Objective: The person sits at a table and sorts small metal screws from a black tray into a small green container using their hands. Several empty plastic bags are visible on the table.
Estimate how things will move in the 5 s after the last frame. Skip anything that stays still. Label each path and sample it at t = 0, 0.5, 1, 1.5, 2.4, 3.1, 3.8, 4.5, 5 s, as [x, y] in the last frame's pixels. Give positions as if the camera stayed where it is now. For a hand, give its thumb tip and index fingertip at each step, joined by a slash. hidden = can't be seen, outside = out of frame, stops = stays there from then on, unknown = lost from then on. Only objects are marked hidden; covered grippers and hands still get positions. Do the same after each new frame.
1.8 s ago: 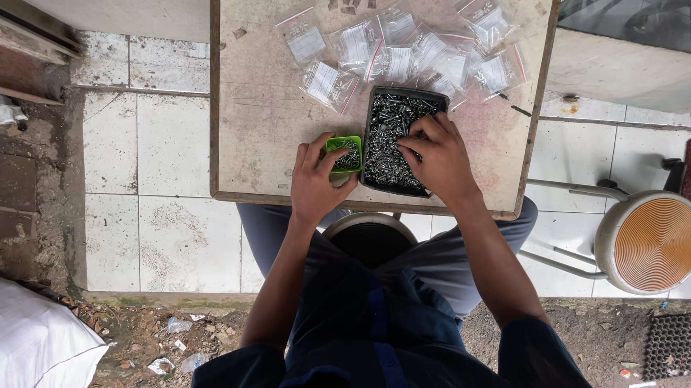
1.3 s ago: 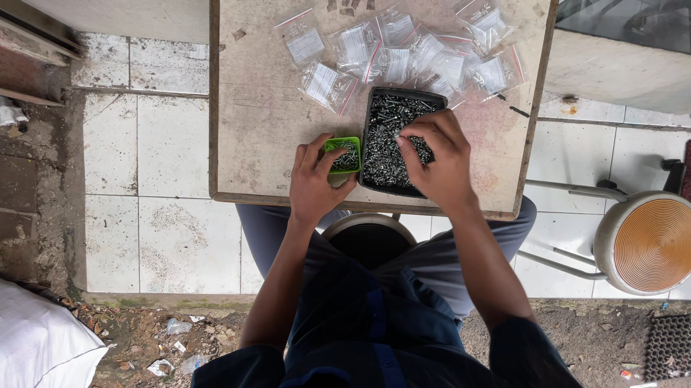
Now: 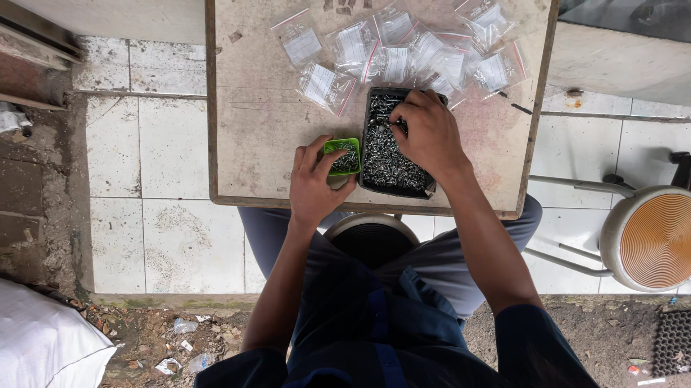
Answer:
left hand: [352, 170]/[345, 152] [351, 171]/[344, 153] [351, 170]/[345, 153] [350, 170]/[345, 153] [350, 170]/[343, 147] [357, 167]/[361, 156] [383, 146]/[392, 130] [402, 138]/[402, 136] [410, 148]/[403, 156]
right hand: [395, 127]/[394, 121] [408, 133]/[410, 130] [405, 132]/[399, 132] [397, 148]/[394, 148] [407, 143]/[401, 130] [469, 112]/[469, 104] [458, 111]/[453, 108] stops

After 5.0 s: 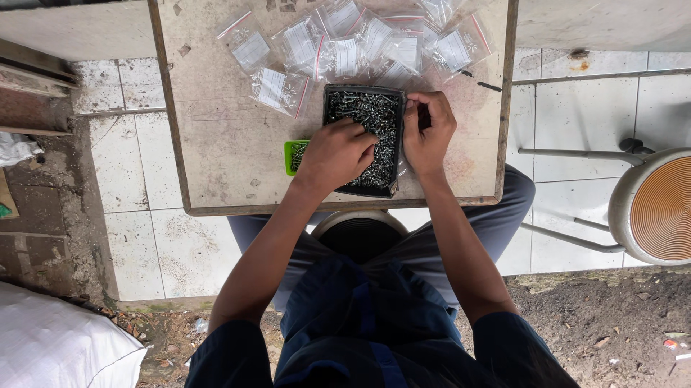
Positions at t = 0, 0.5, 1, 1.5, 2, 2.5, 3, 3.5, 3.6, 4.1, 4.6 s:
left hand: [371, 142]/[364, 151] [372, 139]/[367, 150] [290, 164]/[293, 159] [386, 165]/[384, 155] [378, 159]/[378, 153] [376, 162]/[380, 157] [362, 153]/[366, 150] [306, 169]/[307, 159] [344, 180]/[351, 176] [380, 166]/[380, 171] [382, 163]/[383, 170]

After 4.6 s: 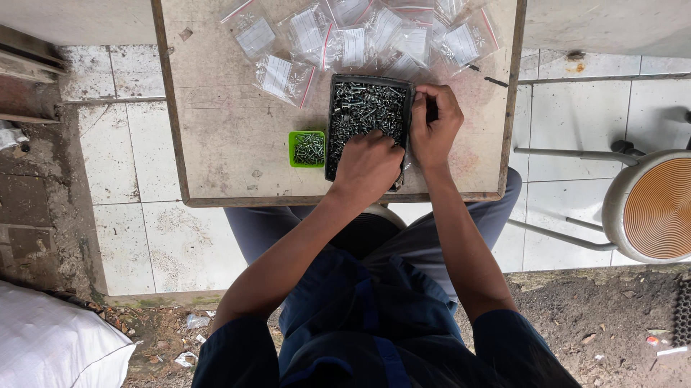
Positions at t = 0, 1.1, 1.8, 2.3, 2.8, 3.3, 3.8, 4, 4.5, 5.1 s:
left hand: [388, 155]/[389, 163] [330, 137]/[326, 127] [387, 117]/[383, 109] [388, 113]/[384, 106] [389, 111]/[384, 107] [382, 110]/[379, 109] [304, 153]/[303, 147] [324, 154]/[325, 148] [327, 161]/[331, 151] [307, 164]/[282, 130]

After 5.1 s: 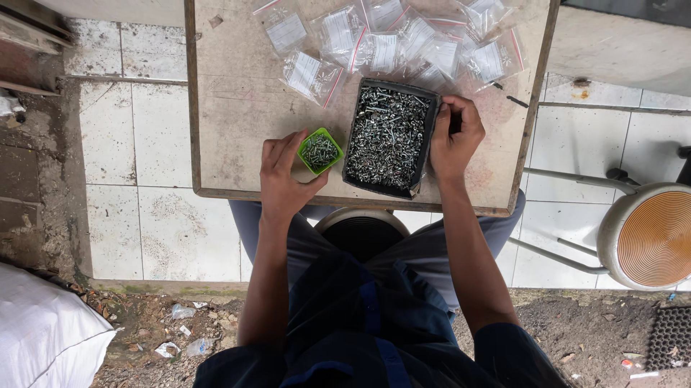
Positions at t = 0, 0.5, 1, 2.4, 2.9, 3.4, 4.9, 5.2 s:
small green container: [320, 151] [323, 144] [326, 149] [334, 170] [333, 167] [333, 165] [334, 157] [334, 158]
left hand: [325, 164]/[305, 129] [336, 161]/[305, 122] [336, 171]/[314, 122] [345, 179]/[327, 149] [343, 176]/[328, 146] [348, 176]/[328, 143] [344, 171]/[325, 134] [345, 171]/[325, 135]
right hand: [449, 104]/[444, 100] [448, 103]/[444, 100] [432, 126]/[438, 113] [426, 133]/[423, 124] [430, 135]/[427, 127] [428, 137]/[427, 131] [372, 147]/[366, 142] [372, 149]/[368, 142]

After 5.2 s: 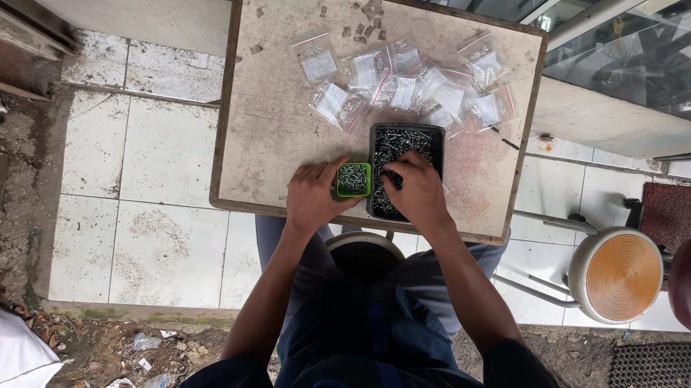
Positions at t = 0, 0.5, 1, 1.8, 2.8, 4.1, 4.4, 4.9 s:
right hand: [388, 175]/[385, 168] [388, 169]/[385, 167] [390, 169]/[389, 156] [392, 155]/[388, 146] [388, 158]/[384, 150] [377, 179]/[376, 162] [409, 165]/[406, 150] [407, 195]/[406, 190]

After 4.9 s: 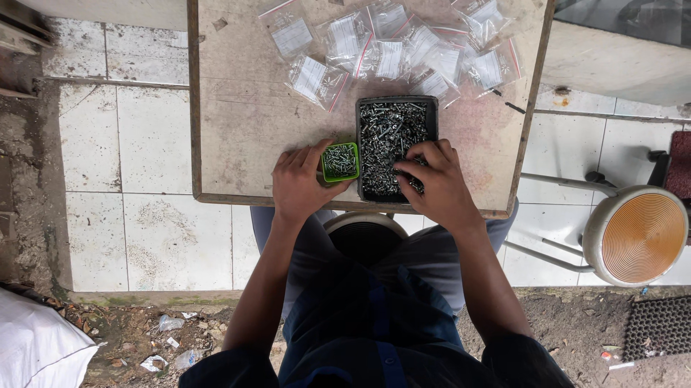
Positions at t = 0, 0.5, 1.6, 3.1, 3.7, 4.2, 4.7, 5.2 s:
right hand: [399, 174]/[397, 169] [422, 160]/[422, 161] [402, 165]/[401, 167] [396, 161]/[394, 160] [437, 155]/[437, 144] [421, 175]/[422, 171] [425, 162]/[423, 156] [431, 155]/[429, 158]

